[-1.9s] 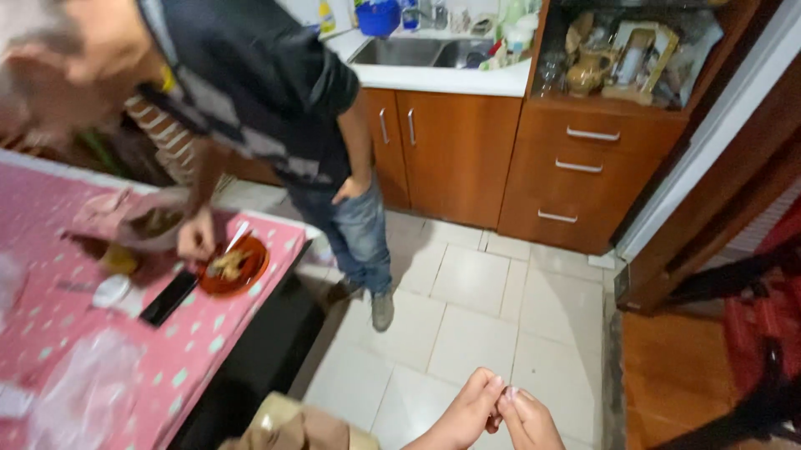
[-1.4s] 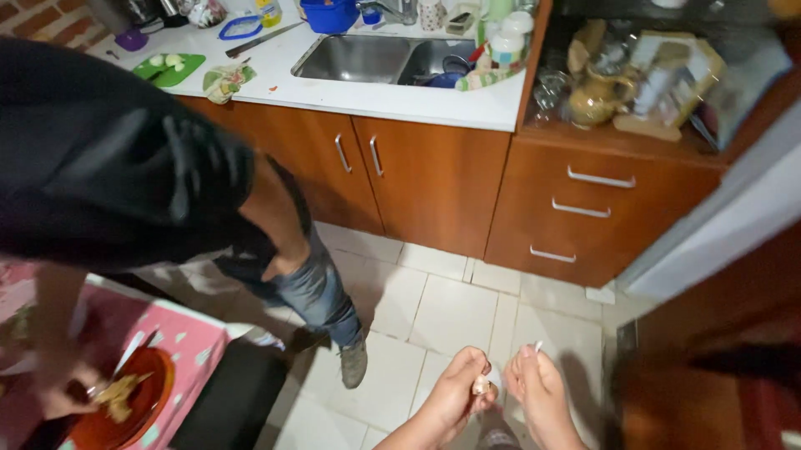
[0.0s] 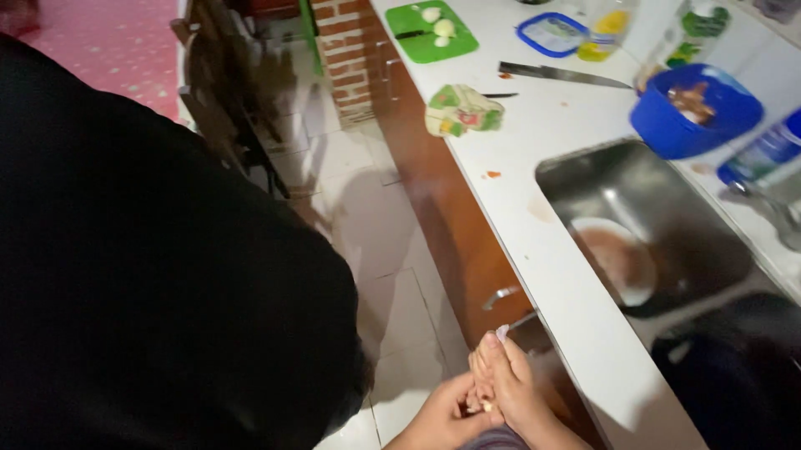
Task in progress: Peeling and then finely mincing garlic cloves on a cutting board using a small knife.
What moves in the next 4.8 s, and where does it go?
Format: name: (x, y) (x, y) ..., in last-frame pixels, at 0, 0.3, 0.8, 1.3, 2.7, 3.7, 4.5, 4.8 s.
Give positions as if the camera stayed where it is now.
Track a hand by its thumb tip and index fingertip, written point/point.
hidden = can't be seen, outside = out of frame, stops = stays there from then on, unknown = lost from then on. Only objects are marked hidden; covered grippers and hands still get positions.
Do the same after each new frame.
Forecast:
small black-handled knife: (412, 34) (412, 34) (412, 34) (412, 34) (378, 6) (460, 81) (445, 92) (425, 58)
left hand: (501, 418)/(492, 398) (464, 294)/(474, 303) (481, 239)/(478, 253) (360, 131)/(366, 138) (368, 29)/(361, 28) (439, 77)/(448, 80) (418, 79)/(428, 78) (419, 63)/(420, 77)
right hand: (494, 334)/(494, 368) (579, 231)/(586, 251) (653, 226)/(654, 230) (494, 119)/(500, 100) (422, 92)/(428, 95) (437, 75)/(439, 85) (419, 98)/(426, 103) (409, 78)/(417, 77)

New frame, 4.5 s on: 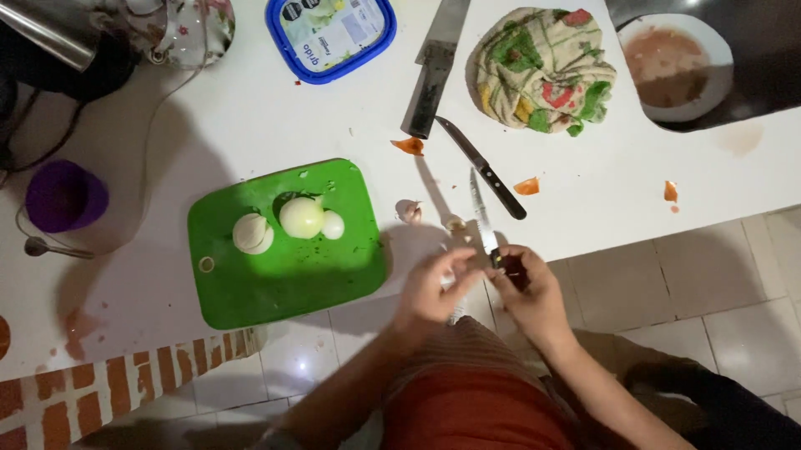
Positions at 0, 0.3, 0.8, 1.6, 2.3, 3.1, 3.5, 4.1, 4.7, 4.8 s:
small black-handled knife: (486, 225) (420, 249) (409, 221) (441, 219) (452, 240) (424, 206) (424, 207) (432, 223) (426, 214) (428, 214)
small garlic clove: (457, 226) (457, 226) (452, 232) (457, 246) (456, 262) (447, 248) (442, 244) (440, 250) (431, 236) (430, 238)
small garlic clove: hidden hidden hidden hidden hidden (481, 256) (444, 225) stops
left hand: (482, 275)/(474, 253) (431, 264)/(449, 264) (427, 255)/(424, 241) (446, 253)/(448, 234) (447, 274)/(448, 250) (443, 253)/(442, 246) (443, 256)/(442, 237) (450, 265)/(445, 241) (436, 253)/(434, 230) (436, 247)/(432, 227)
right hand: (492, 275)/(495, 261) (455, 287)/(462, 273) (454, 237)/(455, 224) (468, 243)/(460, 241) (463, 282)/(463, 275) (482, 260)/(484, 257) (457, 258)/(456, 214) (460, 253)/(457, 245) (484, 217)/(476, 189) (462, 236)/(454, 206)

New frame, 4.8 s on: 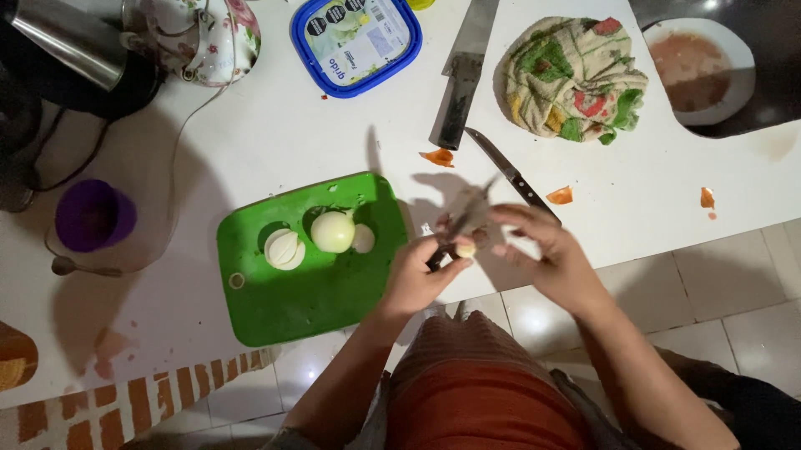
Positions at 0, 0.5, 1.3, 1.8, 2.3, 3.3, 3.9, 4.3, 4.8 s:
small black-handled knife: (458, 225) (569, 245) (474, 266) (544, 150) (552, 138) (567, 117) (538, 247) (499, 239) (501, 218)
small garlic clove: (464, 250) (457, 263) (452, 272) (366, 265) (320, 274) hidden (337, 268) stops
plump garlic clove: (440, 223) (440, 223) (440, 223) (440, 223) (440, 223) (440, 223) (484, 238) (483, 241) (475, 244)
left hand: (470, 260)/(466, 239) (457, 275)/(464, 257) (458, 281)/(468, 263) (380, 277)/(381, 260) (334, 285)/(327, 270) (387, 257)/(374, 229) (484, 253)/(478, 226) (477, 263)/(481, 239) (467, 253)/(473, 238)
right hand: (497, 249)/(489, 218) (576, 220)/(553, 230) (470, 280)/(489, 280) (542, 181)/(543, 170) (564, 135)/(550, 84) (582, 143)/(587, 130) (520, 260)/(520, 244) (481, 260)/(483, 253) (487, 232)/(483, 226)

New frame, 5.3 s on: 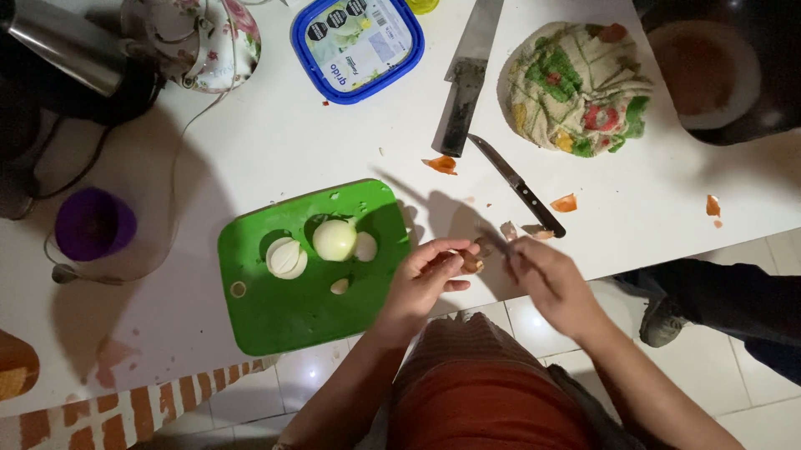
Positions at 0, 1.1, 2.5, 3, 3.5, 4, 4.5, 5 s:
small black-handled knife: (501, 247) (497, 270) (507, 275) (528, 238) (550, 202) (571, 166) (511, 240) (521, 239)
plump garlic clove: (472, 261) (487, 277) (499, 276) (491, 271) (493, 272) (477, 256) (482, 248) (493, 250)
left hand: (457, 259)/(467, 244) (471, 277)/(481, 262) (493, 280)/(492, 250) (498, 277)/(492, 253) (496, 289)/(488, 273) (468, 265)/(482, 245) (469, 258)/(472, 243) (477, 260)/(482, 241)
right hand: (516, 264)/(508, 264) (486, 283)/(506, 279) (505, 276)/(518, 283) (503, 264)/(525, 282) (500, 264)/(514, 281) (559, 186)/(564, 185) (496, 258)/(491, 251) (501, 253)/(494, 248)

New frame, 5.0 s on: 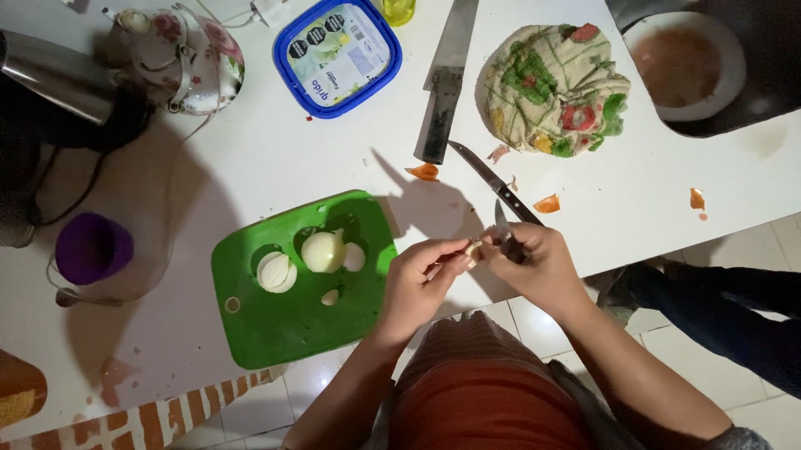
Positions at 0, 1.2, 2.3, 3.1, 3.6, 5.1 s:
small black-handled knife: (507, 238) (501, 249) (506, 246) (559, 203) (523, 220) (611, 269)
plump garlic clove: (474, 250) (459, 246) (447, 248) (439, 248) (369, 295) (367, 284)
small garlic clove: (464, 247) (464, 247) (464, 247) (464, 247) (464, 247) (512, 226)
left hand: (465, 261)/(469, 241) (464, 257)/(458, 243) (435, 248)/(455, 234) (429, 249)/(448, 234) (373, 295)/(369, 287) (511, 263)/(513, 240)
right hand: (488, 252)/(481, 248) (475, 241)/(470, 248) (479, 250)/(478, 247) (530, 210)/(530, 205) (500, 247)/(505, 227) (601, 225)/(590, 224)

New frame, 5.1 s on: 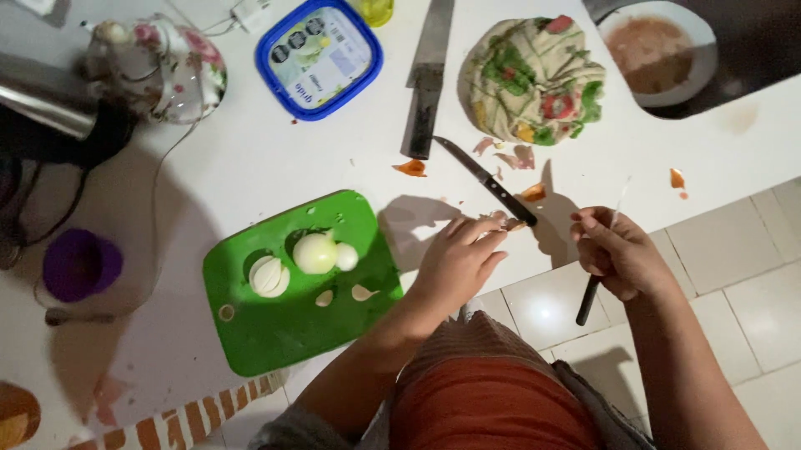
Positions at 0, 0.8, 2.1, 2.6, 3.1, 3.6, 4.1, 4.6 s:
small black-handled knife: (601, 260) (511, 257) (500, 250) (489, 240) (522, 199) (474, 219) (472, 245) (508, 224)
small garlic clove: (501, 222) (504, 256) (489, 250) (478, 254) (472, 242) (465, 239) (472, 241) (458, 226)
left hand: (503, 260)/(503, 237) (492, 265)/(501, 250) (486, 262)/(485, 252) (487, 266)/(485, 245) (466, 255)/(475, 242) (456, 238)/(461, 231) (460, 245)/(469, 242) (451, 234)/(459, 224)
right hand: (588, 217)/(578, 217) (501, 272)/(532, 272) (492, 258)/(513, 265) (492, 251)/(494, 265) (510, 213)/(515, 225) (474, 231)/(474, 249) (470, 257)/(475, 266) (481, 244)/(484, 222)

